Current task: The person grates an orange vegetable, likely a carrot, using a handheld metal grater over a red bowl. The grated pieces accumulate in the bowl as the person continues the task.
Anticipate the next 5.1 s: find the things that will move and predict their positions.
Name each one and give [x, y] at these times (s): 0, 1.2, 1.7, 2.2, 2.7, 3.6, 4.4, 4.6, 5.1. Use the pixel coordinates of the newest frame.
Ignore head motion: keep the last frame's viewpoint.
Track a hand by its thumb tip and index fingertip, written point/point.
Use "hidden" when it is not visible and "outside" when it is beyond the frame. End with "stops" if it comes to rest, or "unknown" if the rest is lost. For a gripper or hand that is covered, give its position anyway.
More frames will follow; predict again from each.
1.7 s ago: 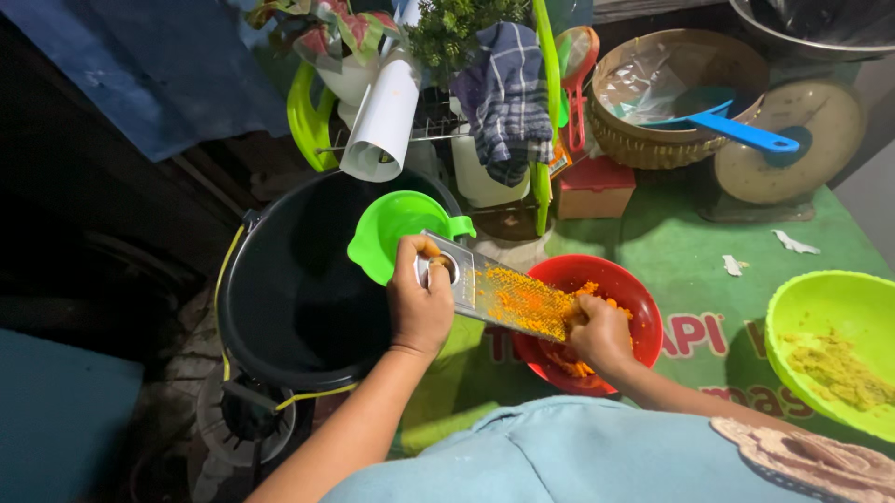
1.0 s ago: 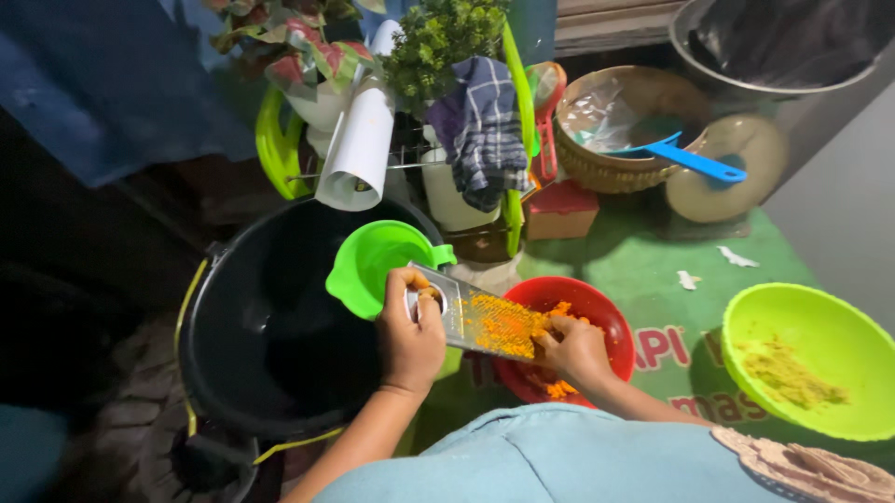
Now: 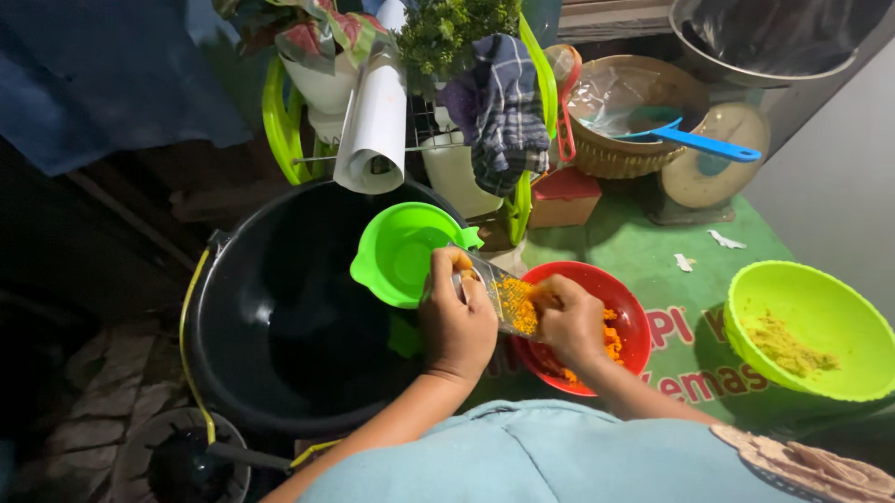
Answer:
flat metal grater: [506, 298] [522, 306] [521, 306] [518, 305] [517, 302] [513, 301] [525, 308] stops
small orange root vegetable piece: [534, 296] [562, 303] [559, 305] [549, 292] [545, 293] [541, 294] hidden hidden hidden
left hand: [469, 276]/[466, 261] [475, 273]/[474, 258] [474, 273]/[475, 260] [475, 274]/[475, 261] [476, 273]/[476, 260] [476, 272]/[474, 257] [478, 276]/[475, 258] [480, 271]/[477, 256] [490, 256]/[494, 236]
right hand: [540, 309]/[535, 294] [558, 304]/[553, 303] [556, 309]/[551, 303] [555, 294]/[549, 282] [546, 300]/[546, 293] [546, 305]/[540, 298] [594, 321]/[584, 314] [633, 324]/[609, 312] [581, 347]/[577, 313]

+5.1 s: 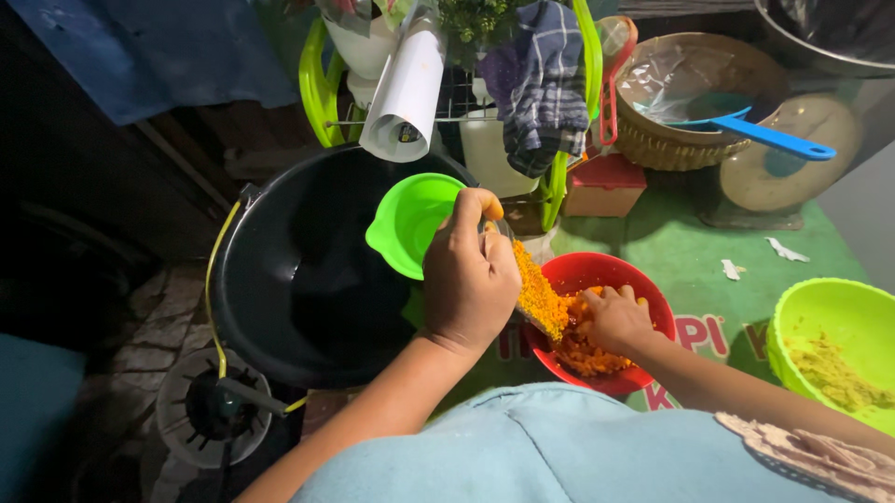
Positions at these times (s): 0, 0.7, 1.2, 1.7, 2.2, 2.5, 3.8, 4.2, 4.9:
flat metal grater: [529, 282] [529, 284] [525, 286] [527, 279] [526, 287] [526, 288] [508, 280] [508, 280] [517, 284]
small orange root vegetable piece: hidden hidden hidden hidden hidden hidden [531, 269] [533, 271] [559, 284]
left hand: [489, 230]/[493, 208] [480, 228]/[481, 209] [475, 235]/[474, 218] [478, 240]/[472, 221] [479, 245]/[475, 229] stops
right hand: [587, 329]/[584, 295] [623, 320]/[610, 306] [612, 327]/[598, 319] [617, 313]/[603, 310] [608, 341]/[608, 333] [613, 309]/[612, 302] [536, 278]/[535, 272] [542, 281]/[540, 277] [554, 282]/[552, 278]

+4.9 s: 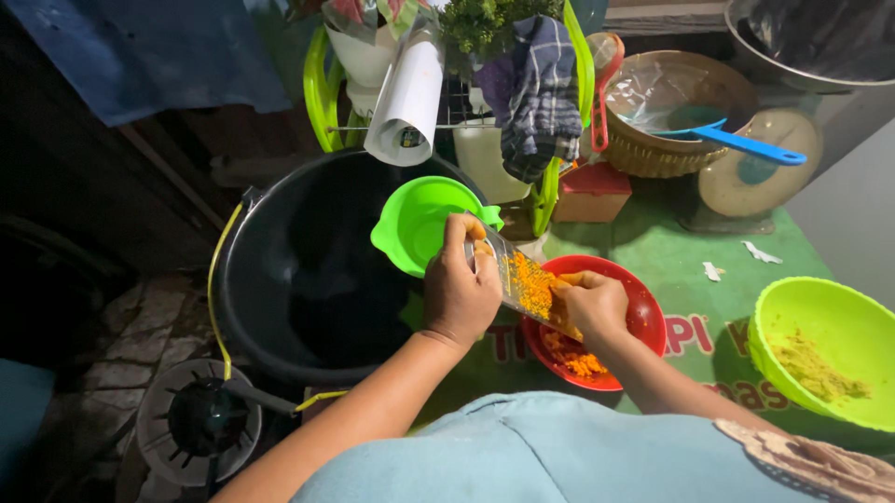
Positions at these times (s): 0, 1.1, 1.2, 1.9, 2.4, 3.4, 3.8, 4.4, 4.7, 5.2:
small orange root vegetable piece: [558, 286] [570, 301] [572, 299] [545, 284] [546, 283] [543, 281] [532, 277] [547, 284] stops
right hand: [554, 284]/[551, 281] [567, 301]/[564, 298] [572, 302]/[568, 300] [547, 286]/[544, 283] [552, 285]/[548, 284] [549, 285]/[545, 282] [540, 286]/[535, 284] [550, 288]/[545, 287] stops

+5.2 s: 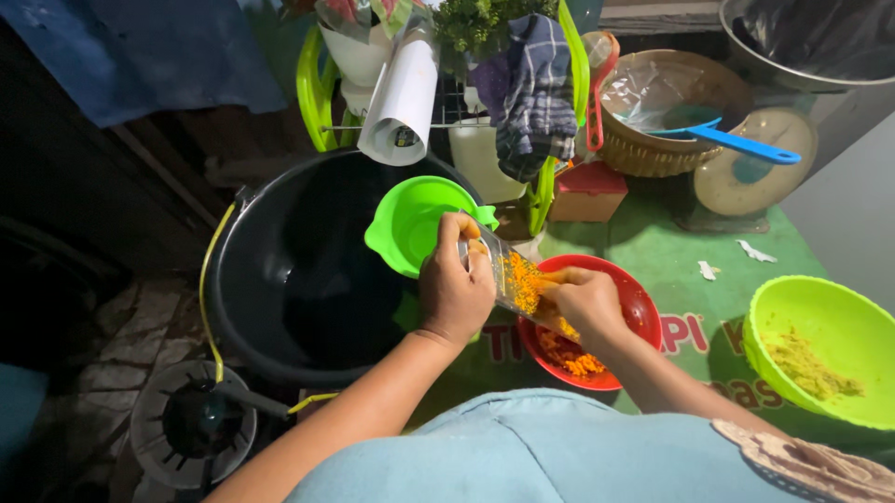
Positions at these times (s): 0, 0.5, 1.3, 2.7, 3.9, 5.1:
flat metal grater: [516, 279] [516, 278] [519, 282] [521, 292] [537, 279] [531, 279]
small orange root vegetable piece: [541, 284] [545, 287] [565, 295] [573, 288] hidden [555, 288]
left hand: [476, 248]/[474, 229] [475, 247]/[473, 228] [476, 249]/[474, 231] [476, 253]/[472, 234] [480, 239]/[474, 222] [472, 240]/[461, 210]
right hand: [549, 291]/[543, 285] [550, 293]/[543, 288] [563, 295]/[558, 291] [575, 292]/[572, 280] [589, 324]/[576, 315] [558, 293]/[553, 282]

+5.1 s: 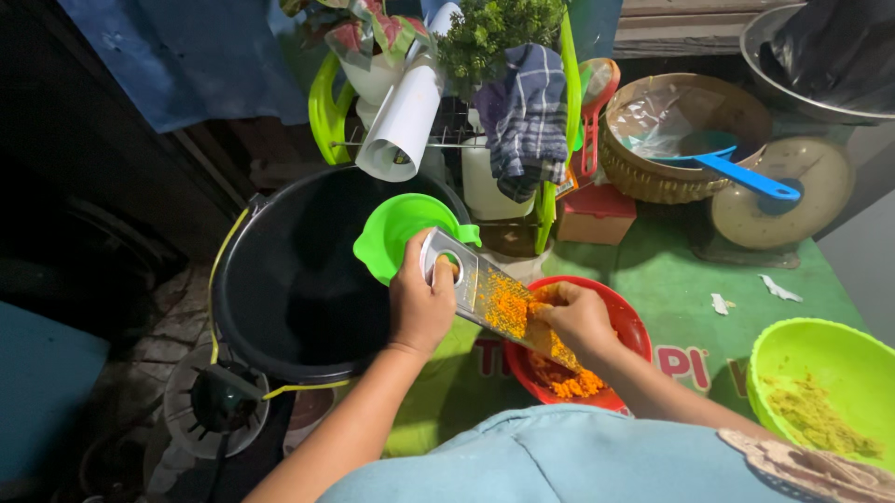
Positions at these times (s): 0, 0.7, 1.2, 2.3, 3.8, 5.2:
small orange root vegetable piece: [538, 306] [524, 302] [515, 294] [560, 319] stops
right hand: [540, 312]/[538, 301] [532, 308]/[528, 294] [522, 307]/[520, 292] [554, 316]/[553, 309] [553, 318]/[548, 311] [548, 312]/[545, 304]

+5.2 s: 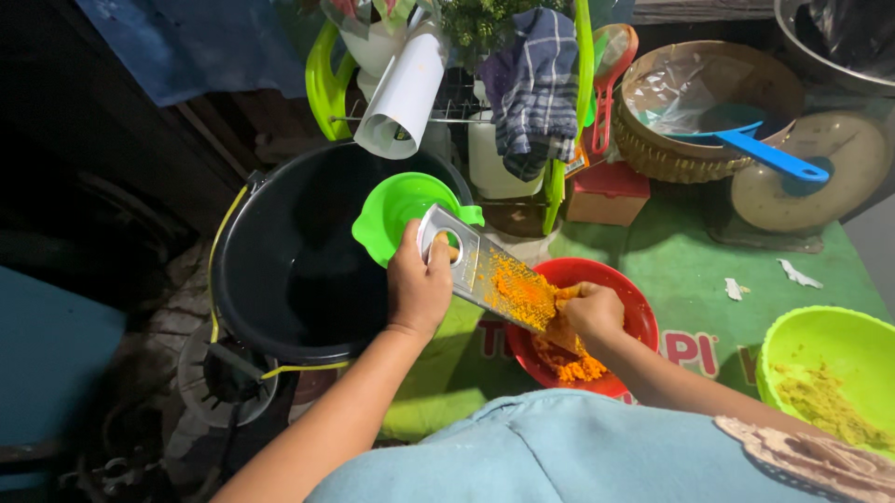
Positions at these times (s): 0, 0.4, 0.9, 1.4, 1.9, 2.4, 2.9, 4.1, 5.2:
small orange root vegetable piece: [562, 299] [544, 295] [546, 292] [536, 286] [516, 279] [517, 280] [520, 285] [507, 278] [559, 295]
right hand: [555, 297]/[552, 288] [543, 301]/[539, 295] [541, 297]/[540, 290] [536, 294]/[538, 285] [525, 288]/[523, 280] [524, 286]/[526, 280] [524, 294]/[522, 287] [511, 286]/[512, 280] [559, 305]/[555, 291]

